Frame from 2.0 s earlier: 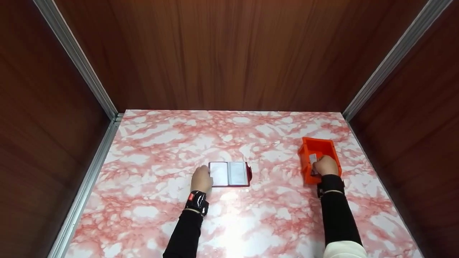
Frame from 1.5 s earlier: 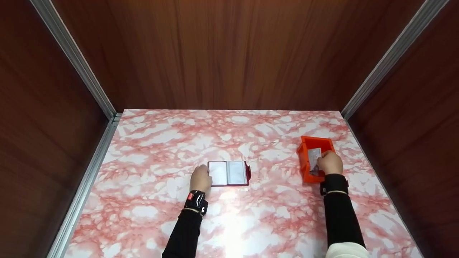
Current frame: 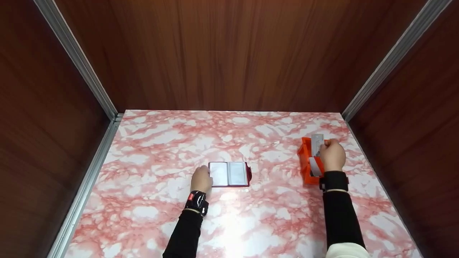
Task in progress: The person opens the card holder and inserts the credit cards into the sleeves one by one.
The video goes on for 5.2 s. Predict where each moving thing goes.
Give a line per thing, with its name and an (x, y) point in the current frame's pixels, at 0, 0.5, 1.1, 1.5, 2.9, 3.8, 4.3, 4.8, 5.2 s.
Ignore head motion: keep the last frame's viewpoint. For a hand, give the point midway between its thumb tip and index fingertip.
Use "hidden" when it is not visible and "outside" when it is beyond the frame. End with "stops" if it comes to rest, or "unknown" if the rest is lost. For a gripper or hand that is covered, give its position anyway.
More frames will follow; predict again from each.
grey printed credit card: (317, 145) (300, 139) (276, 147) (266, 149) (231, 167) (230, 173) (226, 173) (221, 174) (219, 174)
right hand: (328, 142) (311, 137) (287, 143) (276, 146) (240, 164) (240, 169) (237, 169) (231, 170) (228, 171)

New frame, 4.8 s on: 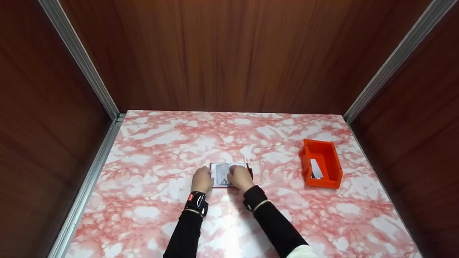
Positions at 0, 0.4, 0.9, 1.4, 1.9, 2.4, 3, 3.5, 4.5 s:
right hand: (233, 171) (229, 172) (230, 171) (242, 163) (246, 163) (244, 163) (244, 167) (240, 167) (227, 171)

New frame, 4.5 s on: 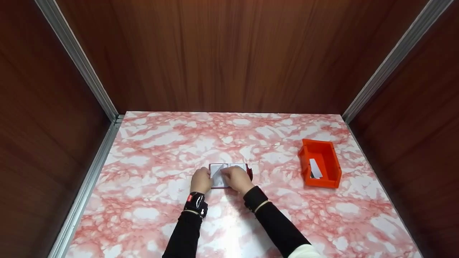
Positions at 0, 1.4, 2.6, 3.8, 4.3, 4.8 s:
right hand: (226, 171) (225, 171) (232, 167) (285, 148) (303, 147) (316, 148)

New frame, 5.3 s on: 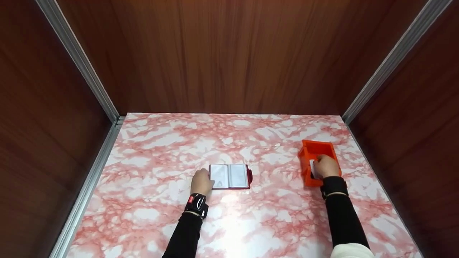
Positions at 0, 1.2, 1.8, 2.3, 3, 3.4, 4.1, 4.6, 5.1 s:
white card with black stripe: (313, 168) (313, 168) (313, 167) (313, 163) (313, 164) (313, 165) (316, 164) (319, 158) (321, 151)
right hand: (320, 157) (317, 166) (320, 163) (319, 161) (320, 162) (321, 162) (326, 160) (332, 154) (333, 147)

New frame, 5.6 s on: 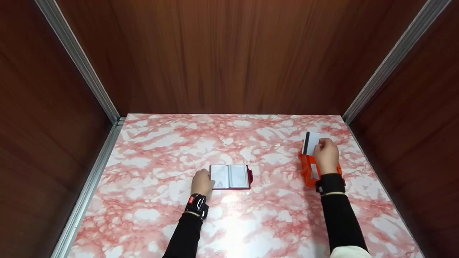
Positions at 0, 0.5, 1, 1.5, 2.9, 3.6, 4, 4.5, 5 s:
white card with black stripe: (311, 143) (290, 145) (270, 148) (253, 156) (234, 169) (232, 172) stops
right hand: (323, 141) (302, 142) (281, 146) (265, 153) (244, 165) (243, 168) stops

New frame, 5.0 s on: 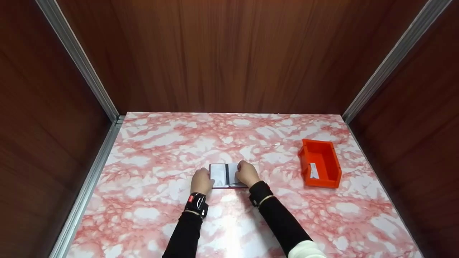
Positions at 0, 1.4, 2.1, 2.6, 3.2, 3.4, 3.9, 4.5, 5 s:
white card with black stripe: (232, 174) (228, 174) (222, 176) stops
right hand: (243, 170) (239, 169) (234, 169) (231, 170) (235, 165) (238, 164) (244, 160) stops

